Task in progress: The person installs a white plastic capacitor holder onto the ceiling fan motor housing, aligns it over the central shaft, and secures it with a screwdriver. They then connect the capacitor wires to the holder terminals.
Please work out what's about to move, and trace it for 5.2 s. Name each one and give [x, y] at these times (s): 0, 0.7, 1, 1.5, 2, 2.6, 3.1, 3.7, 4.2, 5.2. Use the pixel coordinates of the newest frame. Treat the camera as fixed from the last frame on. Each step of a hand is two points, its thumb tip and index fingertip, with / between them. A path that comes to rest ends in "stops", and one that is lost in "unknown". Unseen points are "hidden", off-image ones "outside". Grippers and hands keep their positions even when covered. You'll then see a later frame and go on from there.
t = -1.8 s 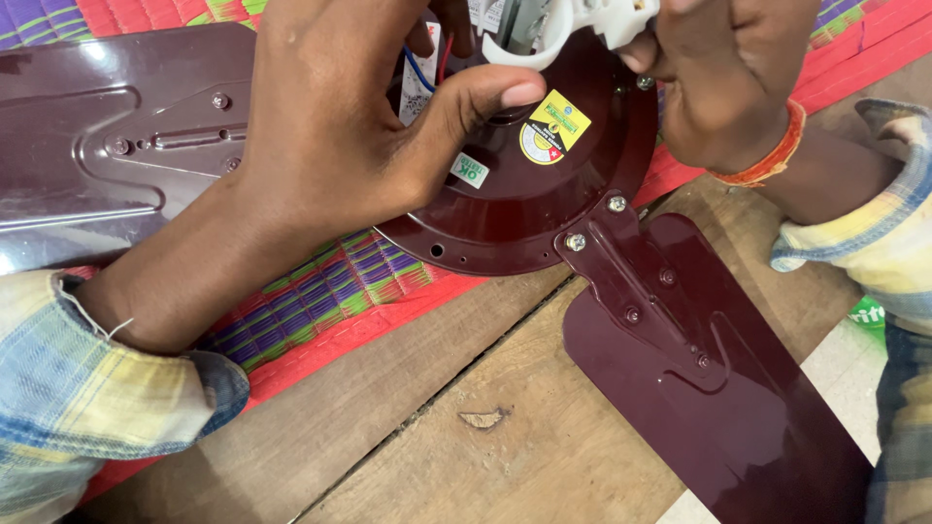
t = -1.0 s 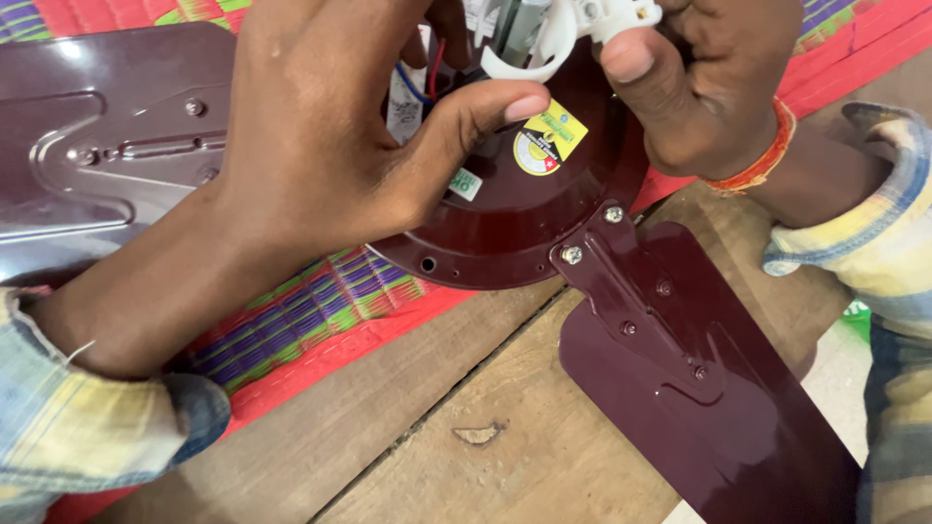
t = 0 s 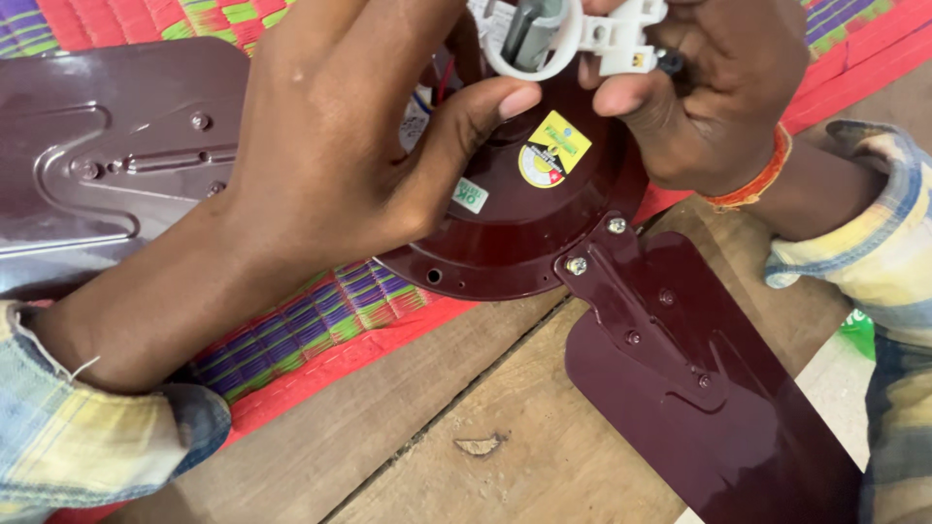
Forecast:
white plastic capacitor holder: [580, 32] [576, 28] [579, 34] [583, 19] [573, 30] [559, 20] [586, 52] [598, 43] [622, 34] [611, 62]
small blue-handled screwdriver: [670, 63] [665, 57] [664, 62] [670, 46] [660, 58] [643, 42] [669, 69] [686, 82] [722, 51] hidden
left hand: [488, 106]/[469, 38] [469, 116]/[460, 33] [473, 114]/[477, 0] [471, 104]/[458, 36] [471, 101]/outside [471, 89]/outside [486, 80]/outside [484, 100]/outside [486, 88]/outside [520, 163]/outside
right hand: [618, 116]/[607, 14] [622, 118]/[611, 12] [620, 113]/[610, 4] [626, 109]/[616, 7] [615, 107]/outside [597, 103]/[596, 9] [599, 130]/[609, 19] [595, 78]/outside [647, 27]/outside [691, 41]/[648, 39]

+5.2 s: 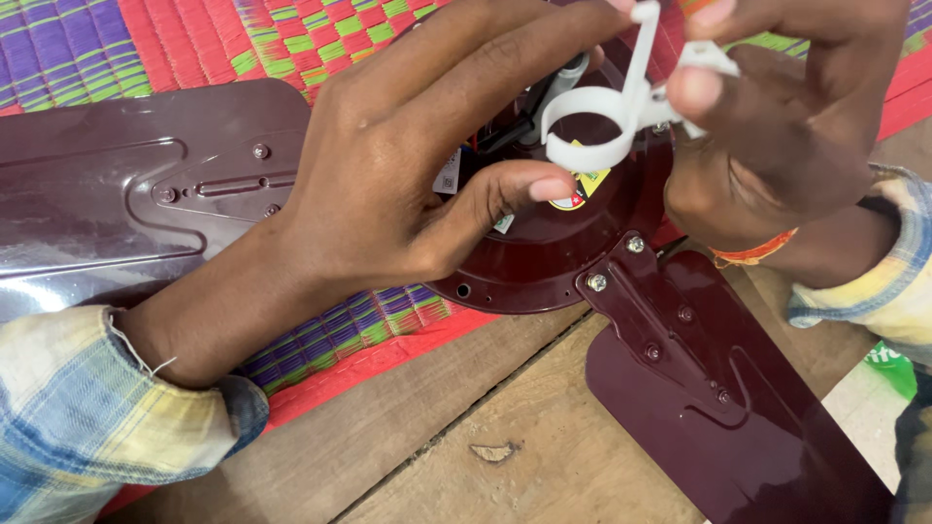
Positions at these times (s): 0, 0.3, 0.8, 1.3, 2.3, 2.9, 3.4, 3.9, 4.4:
white plastic capacitor holder: [638, 109] [642, 109] [640, 117] [695, 29] [547, 4] [523, 11] [530, 14] outside outside
small blue-handled screwdriver: hidden hidden [757, 131] [816, 65] [697, 29] [652, 18] outside outside outside
left hand: [554, 199]/[586, 34] [548, 191]/[586, 53] [541, 188]/[582, 79] [523, 122]/[565, 35] [420, 2]/outside [435, 8]/outside outside outside outside
right hand: [715, 84]/[672, 89] [663, 118]/[667, 127] [653, 97]/[705, 70] outside [625, 40]/[635, 29] [596, 33]/[598, 11] [601, 22]/[643, 41] [611, 12]/[686, 43] outside/[678, 26]

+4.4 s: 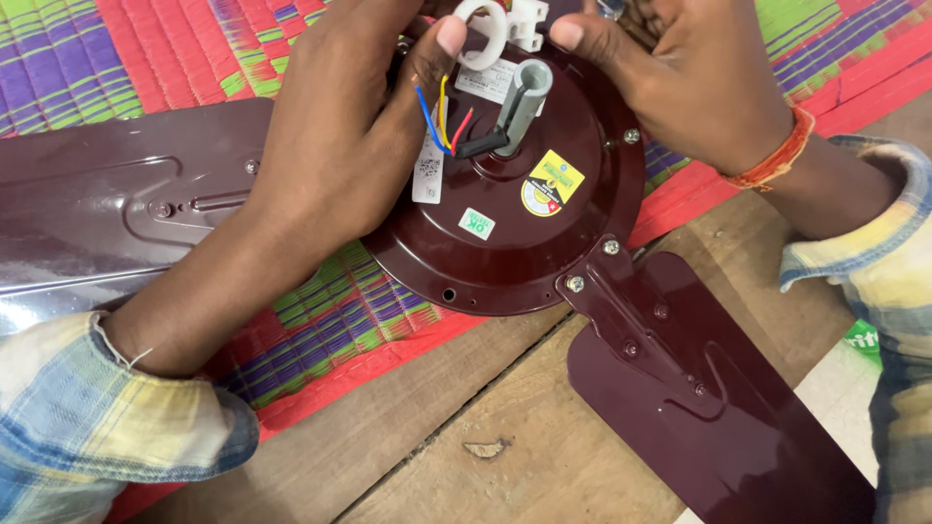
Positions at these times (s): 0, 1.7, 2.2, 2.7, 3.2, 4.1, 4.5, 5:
white plastic capacitor holder: [502, 26] hidden hidden [391, 75] [391, 75] [391, 75] [392, 68] outside
white cylindrical capacitor with wires: hidden outside outside outside [655, 59] [610, 40] [595, 55] [596, 46]
small blue-handled screwdriver: [610, 6] hidden hidden hidden hidden [734, 110] [730, 109] [728, 106]
left hand: [449, 27]/[445, 7] outside outside outside [544, 137]/outside [358, 128]/[372, 8] [374, 101]/[445, 32] outside
right hand: [558, 23]/[628, 48] outside outside outside [736, 85]/[670, 79] [708, 63]/[663, 15] [688, 77]/[643, 20] [685, 82]/[651, 27]

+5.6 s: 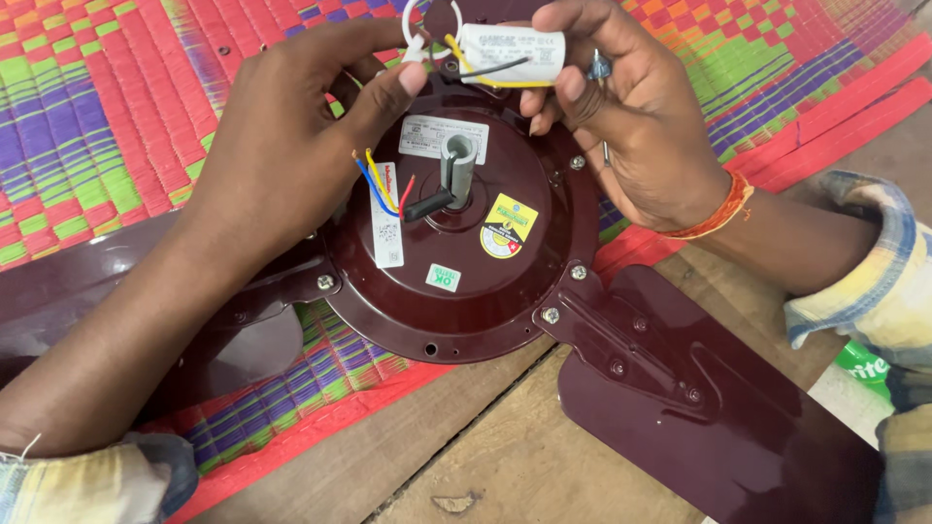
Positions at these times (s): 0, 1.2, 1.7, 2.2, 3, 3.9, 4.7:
white plastic capacitor holder: [417, 44] [445, 69] [459, 80] [473, 78] [458, 66] [464, 89] [458, 85]
white cylindrical capacitor with wires: [511, 54] [554, 45] [526, 65] [572, 45] [525, 28] [506, 35] [508, 55]
small blue-handled screwdriver: [601, 87] [634, 97] [625, 87] [616, 78] [602, 61] [592, 67] [588, 67]
left hand: [428, 69]/[417, 18] [427, 85]/[432, 47] [453, 128]/[438, 83] [462, 109]/[470, 45] [437, 90]/[435, 87] [440, 74]/[465, 52] [432, 65]/[465, 48]
right hand: [567, 78]/[546, 36] [612, 59]/[583, 42] [563, 74]/[541, 38] [580, 75]/[570, 39] [510, 84]/[512, 8] [512, 75]/[509, 19] [514, 112]/[510, 43]

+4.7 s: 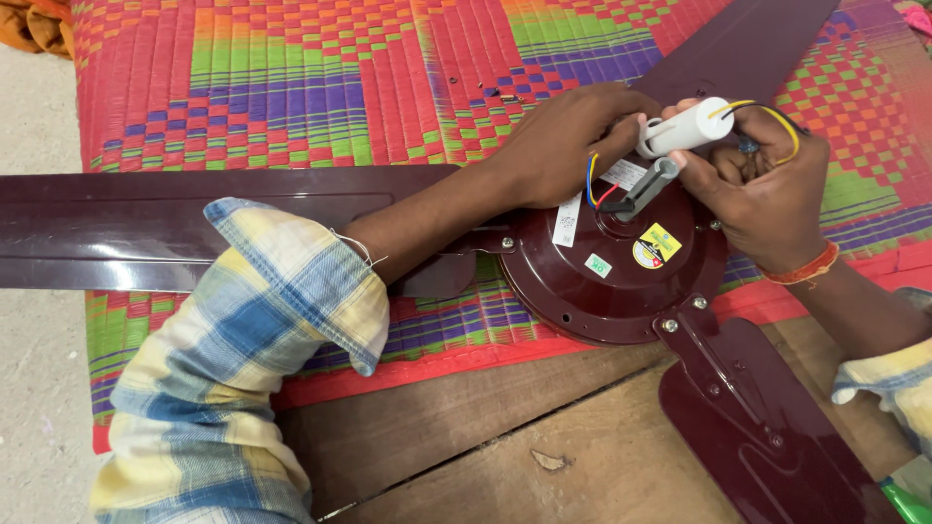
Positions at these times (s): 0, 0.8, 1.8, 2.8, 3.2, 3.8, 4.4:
white plastic capacitor holder: [645, 138] [655, 144] [652, 131] [659, 131] [672, 134] [642, 122] [661, 164]
white cylindrical capacitor with wires: [690, 127] [707, 115] [702, 125] [695, 175] [687, 184] [679, 152] [667, 152]
small blue-handled screwdriver: [747, 146] [760, 149] [762, 147] hidden hidden hidden [763, 187]
left hand: [641, 119]/[656, 117] [648, 125]/[657, 126] [663, 134]/[656, 114] [682, 127]/[661, 166] [685, 143]/[669, 192] [673, 126]/[656, 161] [655, 185]/[667, 166]
right hand: [684, 163]/[693, 120] [699, 147]/[720, 93] [679, 148]/[708, 125] [693, 171]/[719, 153] [697, 168]/[699, 164] [669, 194]/[703, 141] [681, 181]/[709, 141]

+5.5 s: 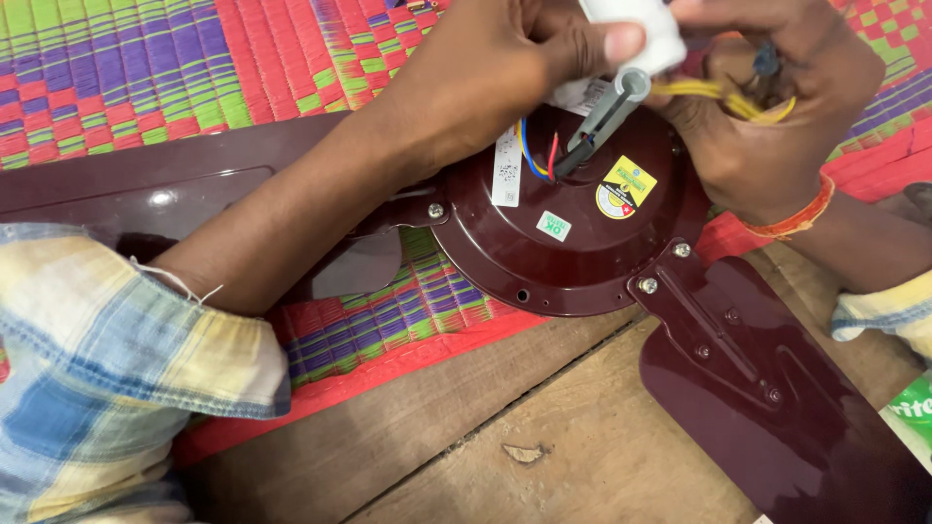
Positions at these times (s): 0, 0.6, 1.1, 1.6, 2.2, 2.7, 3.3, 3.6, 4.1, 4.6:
white plastic capacitor holder: [641, 52] [602, 15] [650, 38] [626, 128] [624, 127] [617, 143] [636, 132] [642, 101] [636, 130] [625, 142]
white cylindrical capacitor with wires: [633, 26] [623, 24] [615, 23] [570, 89] [566, 97] [574, 89] [608, 65] [622, 68] [659, 79] [658, 88]
small blue-handled screwdriver: [766, 63] [752, 55] [741, 50] [714, 113] [700, 113] hidden hidden hidden hidden hidden
left hand: [634, 45]/[613, 92] outside [608, 9]/[619, 18] [583, 25]/[608, 63] [595, 19]/[621, 54] [592, 29]/[604, 64] [632, 102]/[573, 82] [587, 111]/[573, 89] [575, 118]/[570, 92] [557, 115]/[596, 90]
right hand: [653, 75]/[700, 27] outside/[721, 61] [664, 45]/[676, 53] [617, 158]/[650, 102] [622, 151]/[656, 116] [607, 200]/[657, 136] [621, 154]/[654, 124] [629, 145]/[665, 107] [643, 165]/[671, 127] [620, 183]/[660, 151]

